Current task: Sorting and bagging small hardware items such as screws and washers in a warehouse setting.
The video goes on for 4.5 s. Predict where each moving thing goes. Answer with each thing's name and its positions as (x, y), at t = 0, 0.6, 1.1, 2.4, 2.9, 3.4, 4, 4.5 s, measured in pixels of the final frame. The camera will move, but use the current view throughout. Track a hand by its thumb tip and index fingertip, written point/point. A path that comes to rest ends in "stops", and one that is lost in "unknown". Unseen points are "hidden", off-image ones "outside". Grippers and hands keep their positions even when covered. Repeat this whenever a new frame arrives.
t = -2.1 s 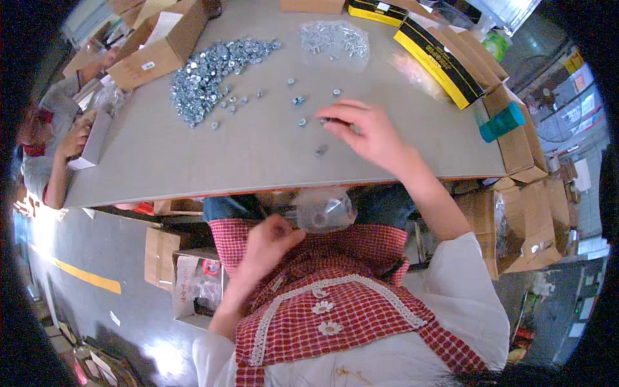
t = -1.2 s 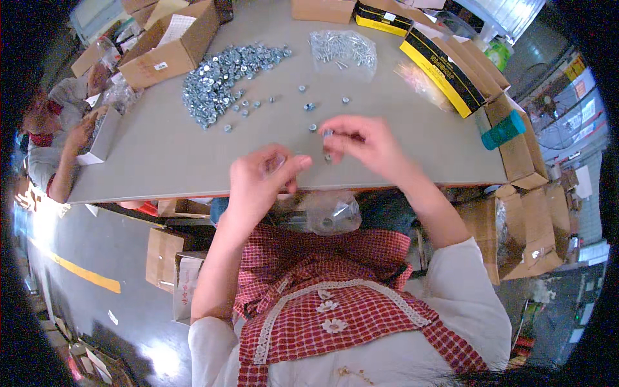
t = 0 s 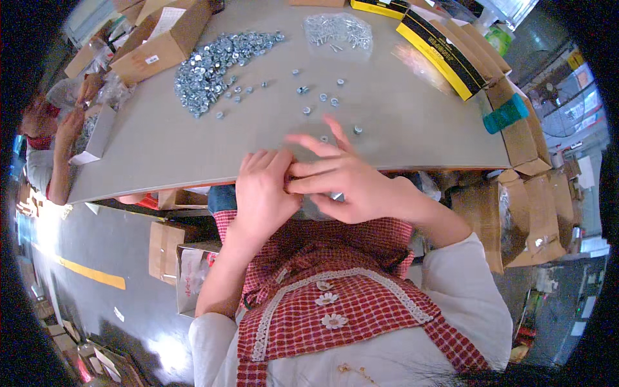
small clear zip bag: (289, 181) hidden hidden hidden hidden hidden hidden (282, 232)
small bunch of silver nuts: (331, 111) (327, 131) (329, 205) hidden hidden hidden hidden hidden
small bunch of silver screws: hidden hidden hidden (341, 69) (348, 78) (334, 180) hidden hidden
left hand: (291, 177)/(290, 165) (330, 226)/(320, 214) (349, 218)/(335, 199) (348, 216)/(341, 203) (348, 212)/(336, 200) (347, 213)/(336, 201) (344, 213)/(337, 197) (297, 242)/(293, 215)
right hand: (323, 188)/(291, 186) (337, 109)/(318, 110) (335, 151)/(322, 151) (331, 109)/(334, 77) (361, 65)/(352, 62) (359, 174)/(338, 173) (345, 195)/(332, 187) (306, 232)/(299, 226)

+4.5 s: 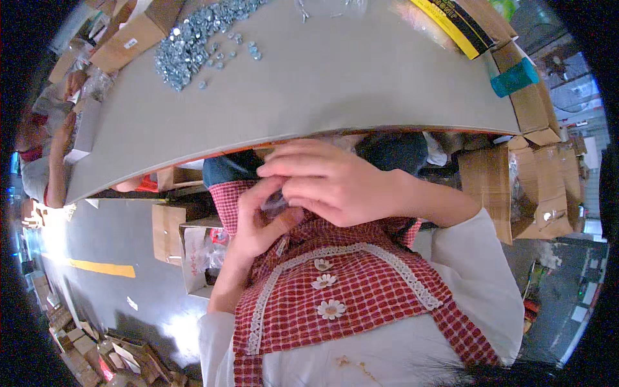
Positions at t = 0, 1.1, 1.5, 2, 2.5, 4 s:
small clear zip bag: (275, 204) (484, 138) hidden hidden hidden hidden
small clear zip bag: hidden hidden hidden hidden (399, 8) (341, 105)
left hand: (292, 214)/(286, 184) (326, 85)/(328, 87) (297, 99)/(300, 93) (220, 76)/(223, 72) (233, 77)/(235, 74) (327, 102)/(327, 89)
right hand: (300, 203)/(291, 196) (500, 141)/(497, 138) (447, 107)/(443, 102) (320, 56)/(317, 42) (397, 15)/(401, 12) (349, 94)/(347, 95)

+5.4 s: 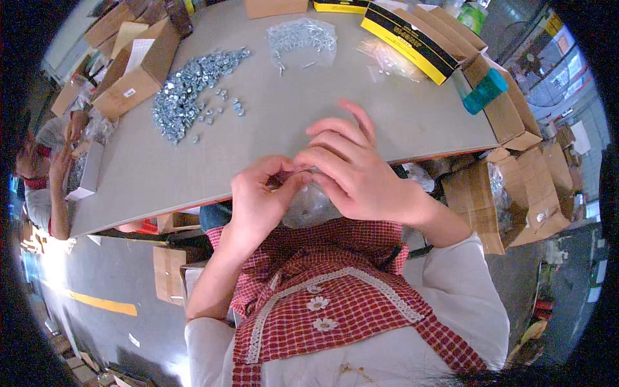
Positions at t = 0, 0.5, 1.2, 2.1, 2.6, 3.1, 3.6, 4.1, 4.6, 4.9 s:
small clear zip bag: (300, 175) (296, 188) (270, 176) hidden hidden hidden hidden hidden hidden (288, 229)
small bunch of silver nuts: (238, 106) (238, 106) (238, 106) (281, 119) (308, 212) hidden hidden hidden hidden hidden
small bunch of silver screws: hidden hidden hidden hidden hidden hidden (297, 78) (309, 191) hidden hidden
left hand: (303, 176)/(296, 170) (294, 182)/(296, 186) (273, 171)/(266, 161) (319, 217)/(311, 207) (337, 222)/(326, 205) (336, 216)/(324, 203) (334, 214)/(324, 197) (328, 211)/(314, 201) (327, 213)/(322, 204) (308, 233)/(305, 219)
right hand: (324, 175)/(304, 162) (317, 183)/(309, 177) (300, 192)/(277, 184) (286, 114)/(273, 108) (305, 176)/(289, 171) (272, 84)/(279, 59) (293, 57)/(286, 63) (305, 154)/(308, 191) (335, 227)/(303, 215) (322, 223)/(291, 213)

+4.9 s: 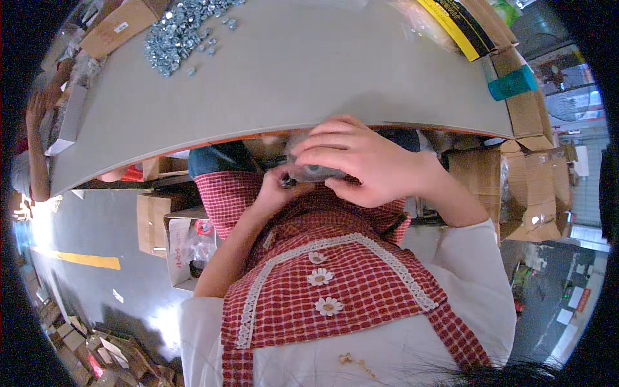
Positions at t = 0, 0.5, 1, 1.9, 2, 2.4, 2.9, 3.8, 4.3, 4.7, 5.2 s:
small clear zip bag: (288, 181) (286, 176) (324, 77) (379, 111) (438, 125) hidden hidden hidden hidden hidden hidden
small clear zip bag: hidden hidden hidden hidden hidden hidden (366, 52) (330, 120) (336, 122) (319, 99) (313, 108)
left hand: (311, 188)/(308, 172) (279, 200)/(275, 166) (307, 80)/(307, 66) (360, 88)/(361, 89) (364, 86)/(365, 89) (311, 77)/(315, 75) (321, 85)/(318, 64) (315, 92)/(303, 87) (332, 119)/(335, 136) (313, 105)/(312, 105) (310, 103)/(306, 106)
right hand: (336, 181)/(303, 165) (300, 157)/(293, 146) (349, 69)/(347, 62) (400, 120)/(401, 119) (453, 124)/(448, 123) (463, 99)/(466, 95) (376, 63)/(376, 60) (344, 125)/(349, 124) (341, 130)/(348, 138) (335, 117)/(333, 98) (321, 122)/(315, 96)

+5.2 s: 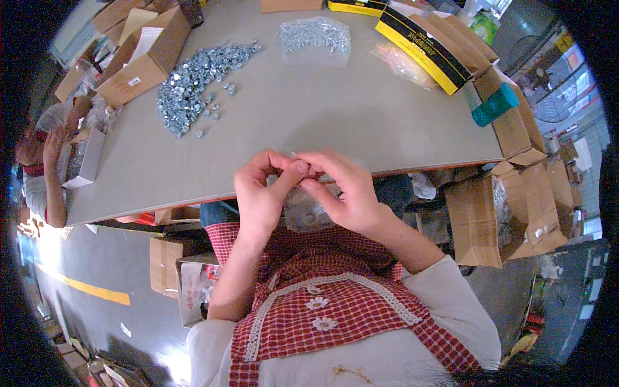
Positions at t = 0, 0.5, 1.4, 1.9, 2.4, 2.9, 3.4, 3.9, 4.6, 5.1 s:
small clear zip bag: (301, 169) (298, 175) (302, 176) (304, 176) (295, 177) (288, 150) (222, 186) (269, 232) hidden hidden
small bunch of silver nuts: (229, 88) (229, 88) (229, 88) (229, 88) (229, 88) (229, 88) (229, 88) (216, 113) (303, 128) hidden
left hand: (298, 165)/(296, 167) (292, 174)/(289, 168) (279, 185)/(276, 178) (295, 185)/(285, 184) (274, 163)/(283, 155) (258, 158)/(257, 161) (234, 180)/(224, 179) (285, 231)/(274, 228) (334, 227)/(324, 207) (334, 221)/(319, 212)
right hand: (308, 181)/(301, 160) (310, 179)/(302, 166) (293, 194)/(281, 175) (326, 173)/(319, 160) (320, 187)/(317, 181) (338, 194)/(316, 170) (239, 126)/(230, 118) (234, 129)/(219, 107) (295, 109)/(280, 112) (304, 114)/(302, 112)

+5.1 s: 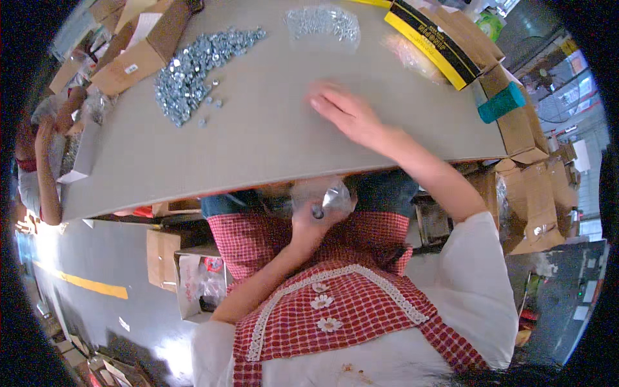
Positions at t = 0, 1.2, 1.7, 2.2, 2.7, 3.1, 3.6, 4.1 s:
small bunch of silver screws: hidden (318, 77) (318, 77) (318, 77) (318, 77) (319, 117) (327, 210) hidden
left hand: (341, 214)/(326, 204) (339, 211)/(327, 204) (336, 210)/(324, 203) (339, 210)/(327, 202) (339, 209)/(326, 199) (339, 211)/(327, 202) (336, 205)/(328, 200) (311, 247)/(311, 225)
right hand: (318, 103)/(314, 101) (336, 54)/(329, 53) (317, 69)/(318, 54) (322, 69)/(326, 48) (334, 62)/(328, 60) (325, 96)/(313, 125) (348, 198)/(343, 204) (320, 233)/(306, 230)

